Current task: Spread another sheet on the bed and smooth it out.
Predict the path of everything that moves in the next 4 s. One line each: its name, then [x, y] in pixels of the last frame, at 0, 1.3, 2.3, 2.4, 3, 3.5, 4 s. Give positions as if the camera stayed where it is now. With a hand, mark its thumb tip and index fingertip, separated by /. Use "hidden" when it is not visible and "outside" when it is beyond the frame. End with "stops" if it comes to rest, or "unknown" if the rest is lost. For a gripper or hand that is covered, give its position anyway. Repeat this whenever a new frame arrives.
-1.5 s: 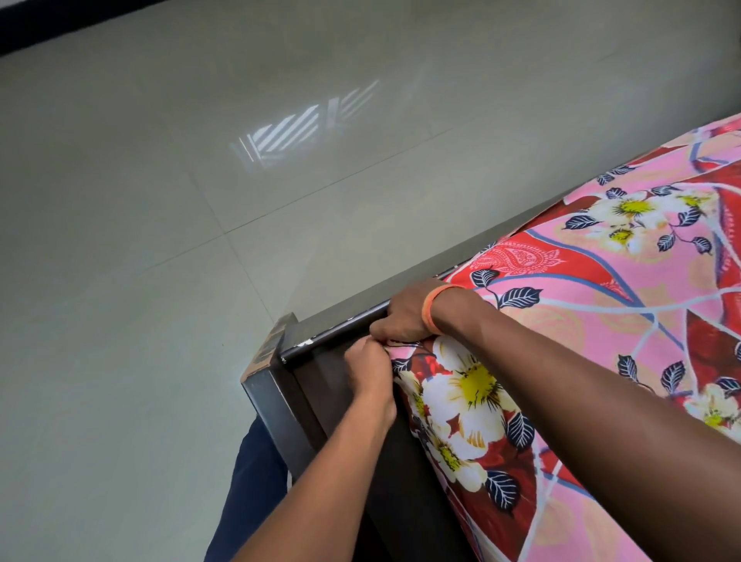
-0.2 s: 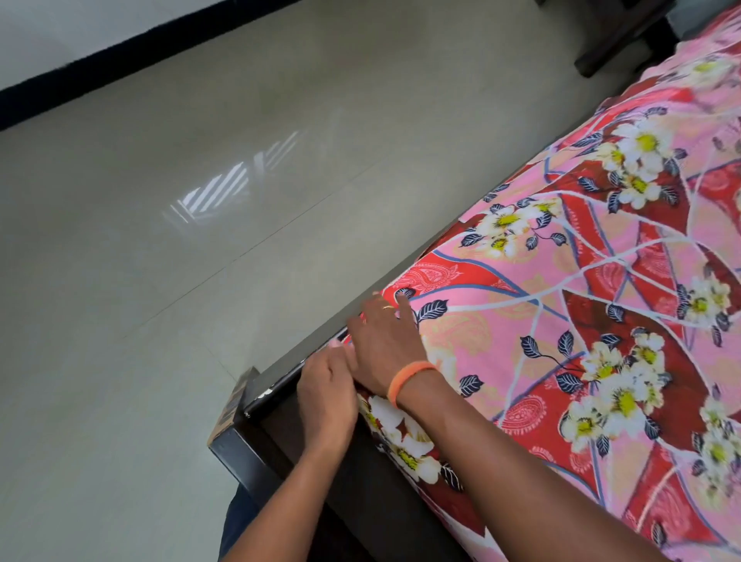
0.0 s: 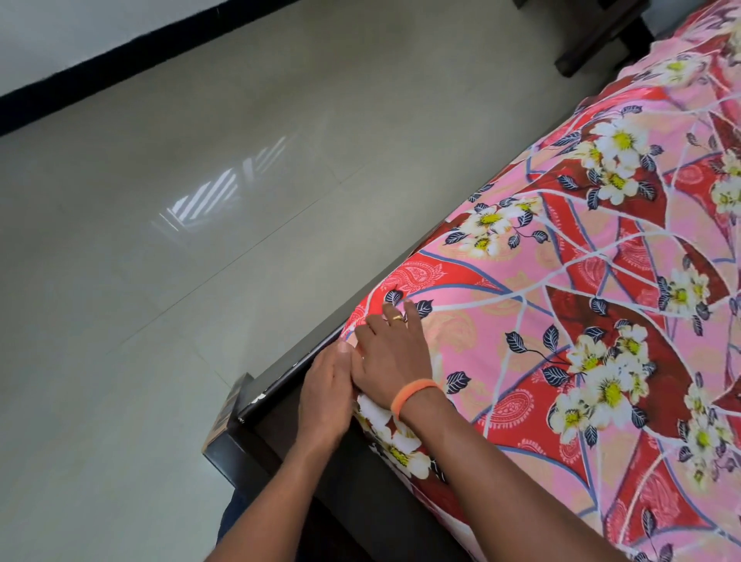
pink and red floral bedsheet: [591, 278] hidden outside [690, 351] [686, 362] [696, 375] [656, 385]
right hand: [352, 342]/[369, 341] outside [433, 405]/[452, 396] [424, 411]/[444, 397] [413, 424]/[424, 400] [379, 436]/[395, 413] [312, 425]/[322, 404]

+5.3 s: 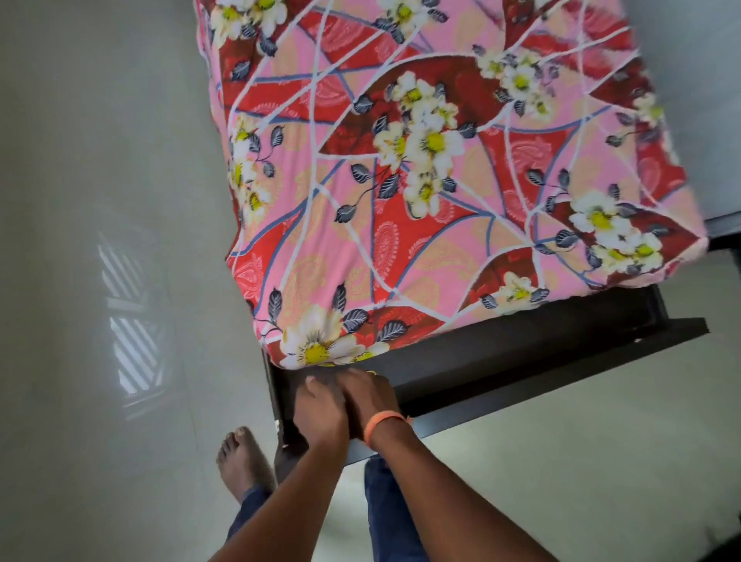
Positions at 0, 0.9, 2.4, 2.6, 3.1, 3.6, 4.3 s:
pink and red floral bedsheet: [434, 151] [478, 217] [488, 216] [467, 223] [511, 190] [556, 194] [559, 200]
left hand: [323, 379]/[332, 385] [495, 350]/[454, 321] [503, 350]/[478, 323] [491, 349]/[464, 320] [606, 302]/[601, 314] [649, 279]/[654, 280] [646, 302]/[616, 276]
right hand: [352, 390]/[351, 381] [477, 354]/[476, 313] [505, 337]/[493, 319] [491, 344]/[486, 318] [639, 300]/[632, 293] [685, 261]/[687, 261] [650, 301]/[650, 292]

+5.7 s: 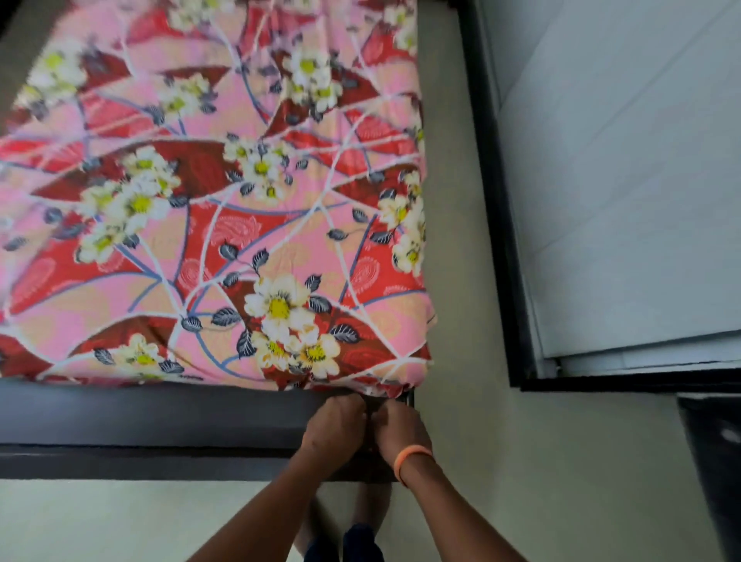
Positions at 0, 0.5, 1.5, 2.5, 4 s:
pink and red floral bedsheet: [232, 191] [242, 90] stops
left hand: [358, 411]/[361, 415] [183, 374]/[208, 375] unknown
right hand: [374, 411]/[376, 415] [364, 324]/[348, 349] outside outside outside

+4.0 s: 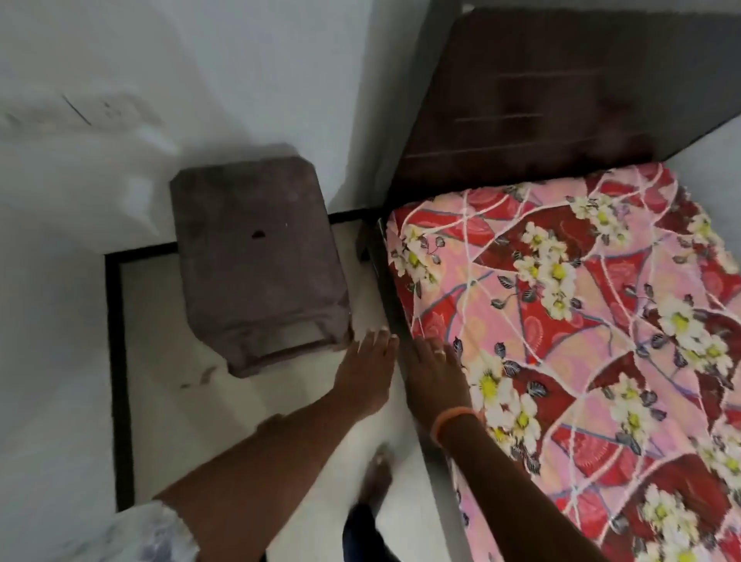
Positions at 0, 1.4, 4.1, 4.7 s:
pink and red floral bedsheet: [591, 348] [491, 262] [492, 285] [486, 280]
left hand: [384, 371]/[390, 331] [411, 315]/[407, 320] [411, 273]/[410, 278] [408, 270]/[408, 269]
right hand: [411, 377]/[408, 348] [407, 304]/[396, 291] [399, 276]/[397, 271] [396, 252]/[396, 247]

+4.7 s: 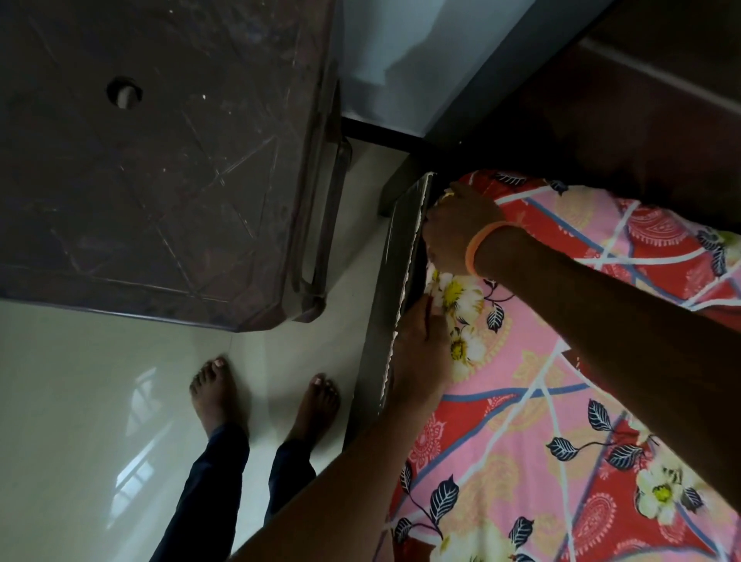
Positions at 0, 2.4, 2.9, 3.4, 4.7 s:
pink and red floral bedsheet: [567, 394] outside [568, 543] [570, 512] [571, 545]
left hand: [437, 303]/[440, 293] [307, 555]/[307, 556] [341, 548]/[340, 529] [266, 498]/[266, 475] [396, 523]/[408, 537]
right hand: [433, 254]/[440, 242] outside outside/[375, 521] outside/[371, 521] [383, 455]/[389, 434]

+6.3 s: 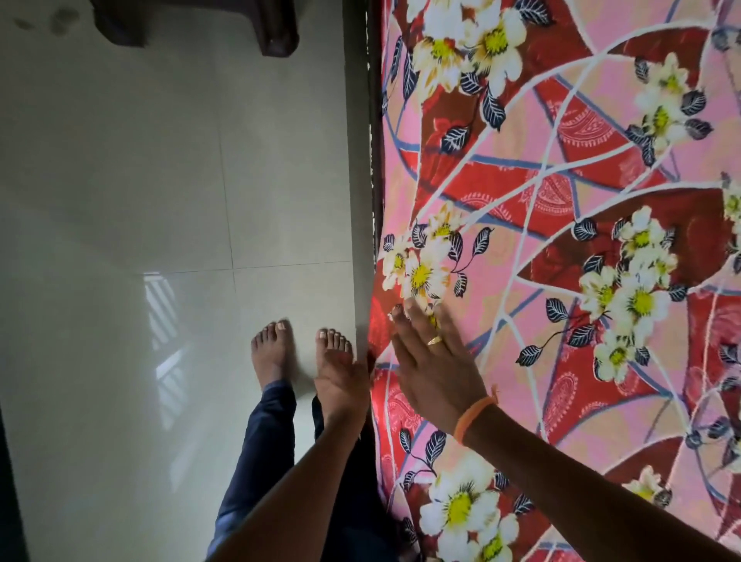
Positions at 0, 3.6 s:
pink and red floral bedsheet: [562, 261] [543, 314]
left hand: [323, 346]/[324, 345] [354, 435]/[365, 426]
right hand: [404, 359]/[403, 326] [386, 386]/[386, 367]

